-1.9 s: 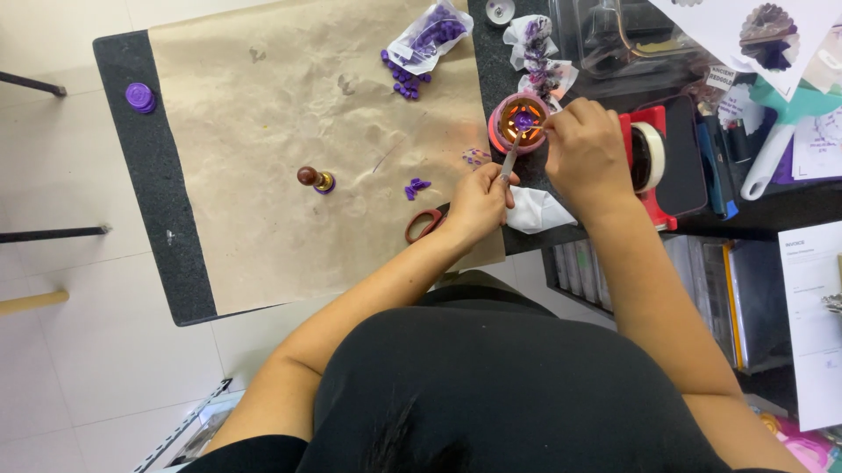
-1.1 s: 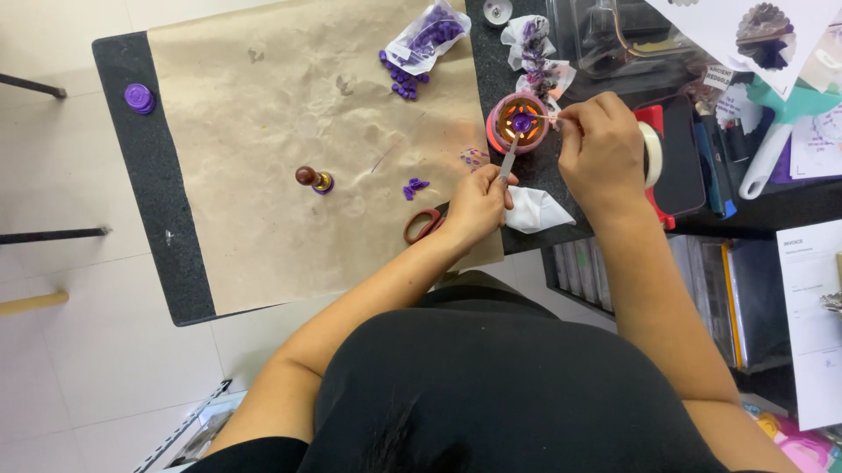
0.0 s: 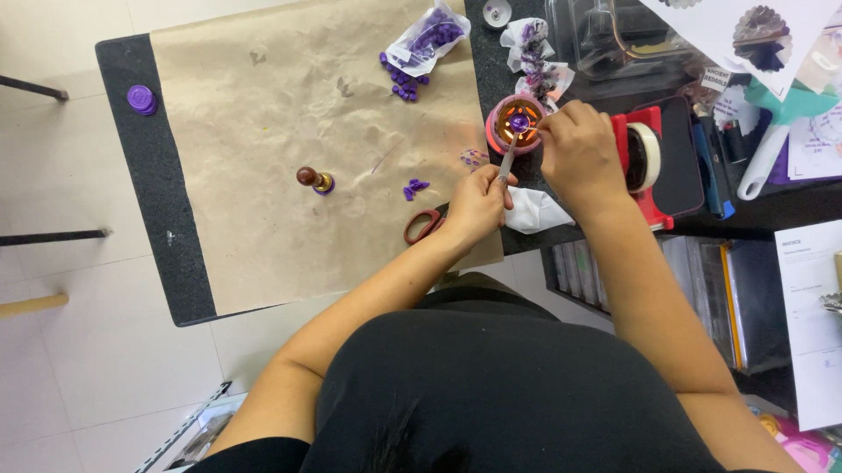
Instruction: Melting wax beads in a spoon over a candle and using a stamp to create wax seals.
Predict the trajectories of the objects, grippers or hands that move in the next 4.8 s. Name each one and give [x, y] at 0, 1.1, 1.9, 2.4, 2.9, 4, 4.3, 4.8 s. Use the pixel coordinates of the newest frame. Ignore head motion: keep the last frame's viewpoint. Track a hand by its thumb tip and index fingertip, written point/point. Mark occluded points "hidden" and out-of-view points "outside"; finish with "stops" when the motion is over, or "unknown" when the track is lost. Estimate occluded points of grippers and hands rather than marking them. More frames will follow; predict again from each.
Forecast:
right hand: [545, 129]/[546, 129] [562, 116]/[566, 124] [546, 130]/[549, 131] [546, 127]/[548, 126] [567, 123]/[566, 126] [550, 147]/[552, 145] [550, 147]/[551, 144] [557, 146]/[552, 147]

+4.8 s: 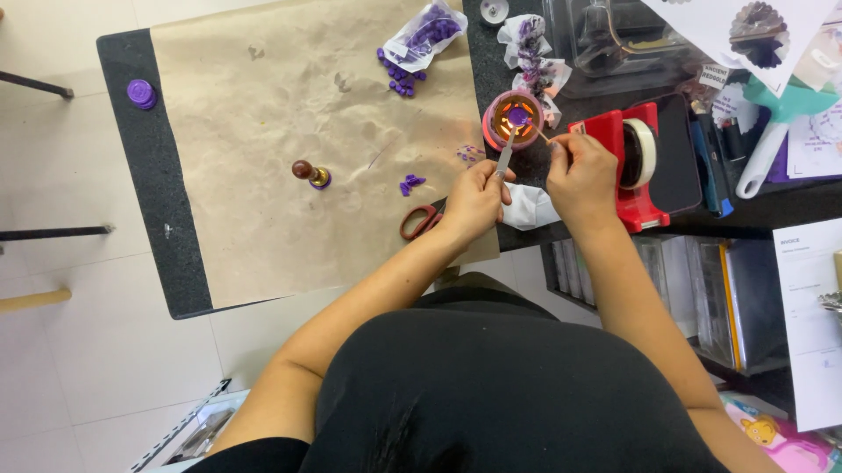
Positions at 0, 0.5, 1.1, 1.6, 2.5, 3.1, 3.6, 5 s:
metal wax melting spoon: [509, 145] [510, 146] [509, 148] [482, 149] [399, 216] [376, 229] [368, 231] [362, 236]
cotton swab stirring stick: [543, 137] [541, 134] [545, 144] [503, 172] [479, 166] stops
left hand: [495, 173]/[513, 178] [496, 174]/[514, 179] [497, 177]/[515, 182] [469, 184]/[487, 186] [399, 251]/[416, 252] [363, 282]/[340, 246] [378, 288]/[350, 237] [385, 290]/[354, 237]
right hand: [553, 142]/[548, 143] [546, 140]/[543, 141] [549, 152]/[550, 151] [511, 176]/[512, 175] [402, 229]/[400, 229] [387, 233]/[385, 240] [381, 237]/[381, 246] [376, 242]/[379, 250]

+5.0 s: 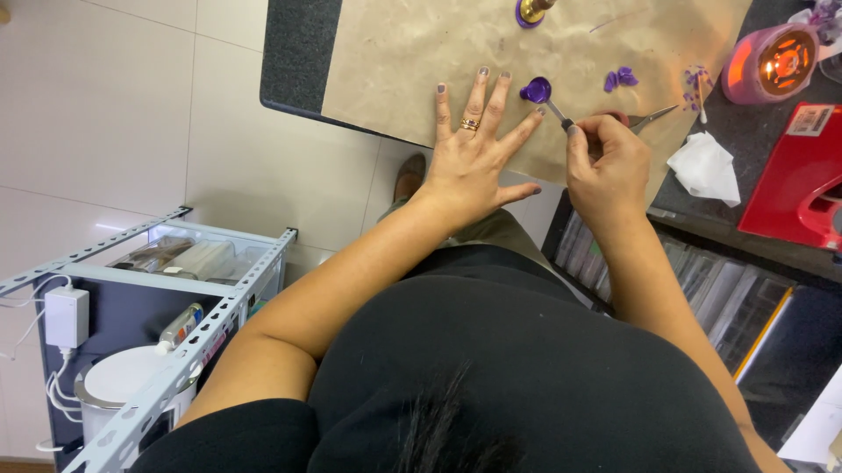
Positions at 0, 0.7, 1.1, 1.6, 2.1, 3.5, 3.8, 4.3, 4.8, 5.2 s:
left hand: [541, 190]/[544, 110] [542, 190]/[545, 111] [541, 190]/[545, 111] [543, 190]/[545, 111] [543, 190]/[545, 111] [545, 189]/[545, 111] [543, 189]/[544, 112] [537, 176]/[517, 124] [428, 65]/[414, 46] [359, 23]/outside

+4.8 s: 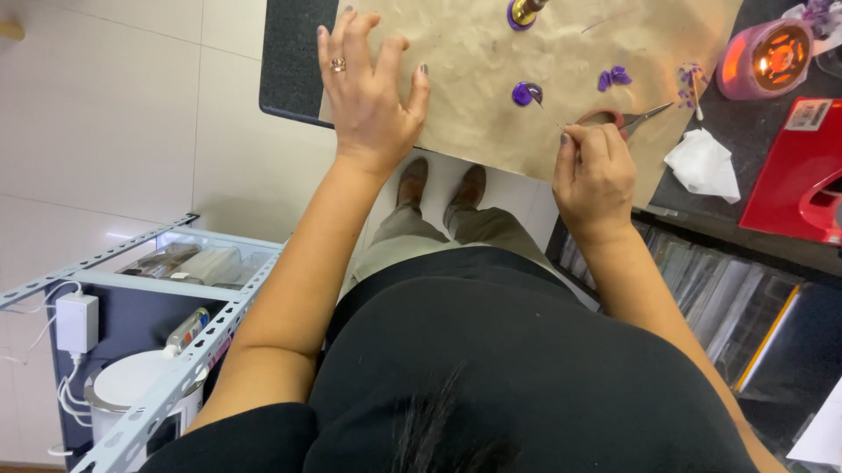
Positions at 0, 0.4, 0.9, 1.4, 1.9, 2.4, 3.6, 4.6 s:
metal wax melting spoon: [553, 116] [553, 113] [554, 113] [730, 153] [725, 184] [798, 164] [817, 98] [817, 98]
left hand: [419, 67]/[405, 50] [350, 29]/[328, 6] [280, 1]/outside [319, 8]/outside [667, 227]/[707, 180] [665, 226]/[700, 174] [732, 232]/[702, 224] [586, 91]/[600, 74]
right hand: [572, 135]/[569, 133] [572, 135]/[569, 132] [570, 134]/[565, 136] [717, 186]/[709, 182] [718, 202]/[716, 200] [766, 194]/[762, 177] [704, 94]/[698, 81] [756, 67]/[750, 60]

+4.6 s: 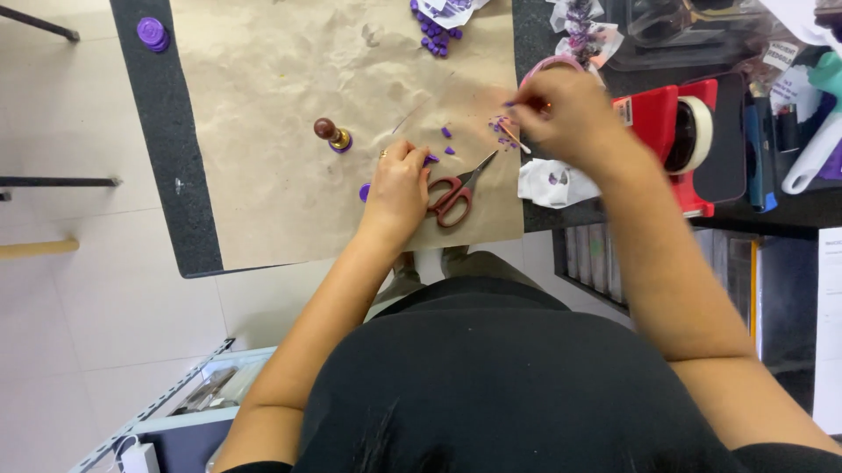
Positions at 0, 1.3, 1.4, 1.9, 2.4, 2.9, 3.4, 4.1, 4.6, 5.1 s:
small purple wax bead piece: [450, 151] [450, 151] [450, 151] [450, 151] [448, 153] [561, 87] hidden hidden hidden hidden
purple wax bead: [446, 133] [446, 133] [446, 133] [446, 133] [446, 133] [446, 133] [445, 131] [561, 89] hidden hidden
purple wax bead: [432, 159] [432, 159] [432, 159] [432, 159] [432, 159] hidden hidden hidden hidden [572, 87]
left hand: [423, 169]/[428, 152] [420, 168]/[430, 156] [420, 168]/[430, 150] [417, 173]/[432, 166] [425, 157]/[431, 149] [430, 164]/[434, 169] [425, 168]/[431, 172] [446, 155]/[445, 159] [568, 89]/[566, 96] [564, 78]/[587, 74]
right hand: [524, 113]/[518, 110] [593, 66]/[580, 62] [602, 66]/[586, 61] [595, 97]/[580, 88] [450, 151]/[454, 147] [568, 87]/[571, 87] [455, 133]/[450, 130] [571, 90]/[570, 92] [637, 107]/[630, 98] [626, 104]/[615, 95]

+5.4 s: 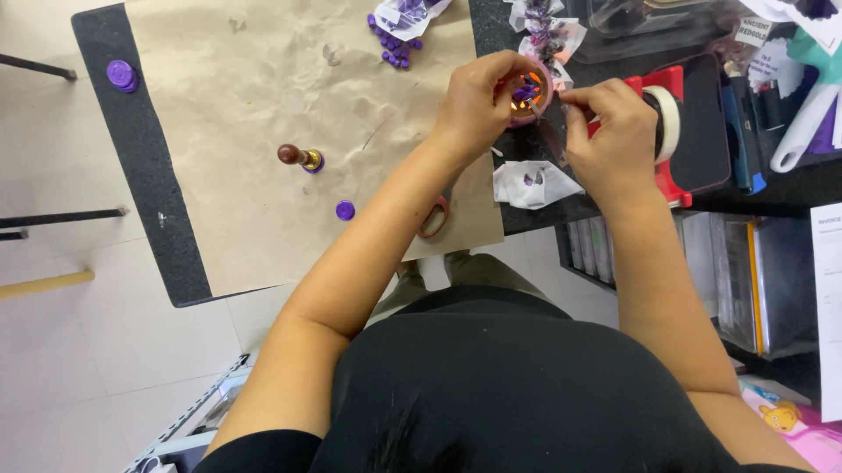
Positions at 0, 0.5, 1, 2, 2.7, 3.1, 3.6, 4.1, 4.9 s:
left hand: [506, 84]/[532, 74] [509, 69]/[534, 52] [387, 204]/[403, 209] [419, 166]/[425, 165] [430, 168]/[438, 166] [432, 189]/[437, 188] [274, 202]/[262, 186] [290, 173]/[282, 134] [290, 172]/[281, 133]
right hand: [574, 105]/[562, 96] [577, 112]/[568, 103] [417, 164]/[417, 157] [571, 142]/[571, 132] [549, 145]/[553, 131] [545, 149]/[554, 128] [373, 157]/[363, 154] [298, 166]/[287, 159] [305, 166]/[285, 166]

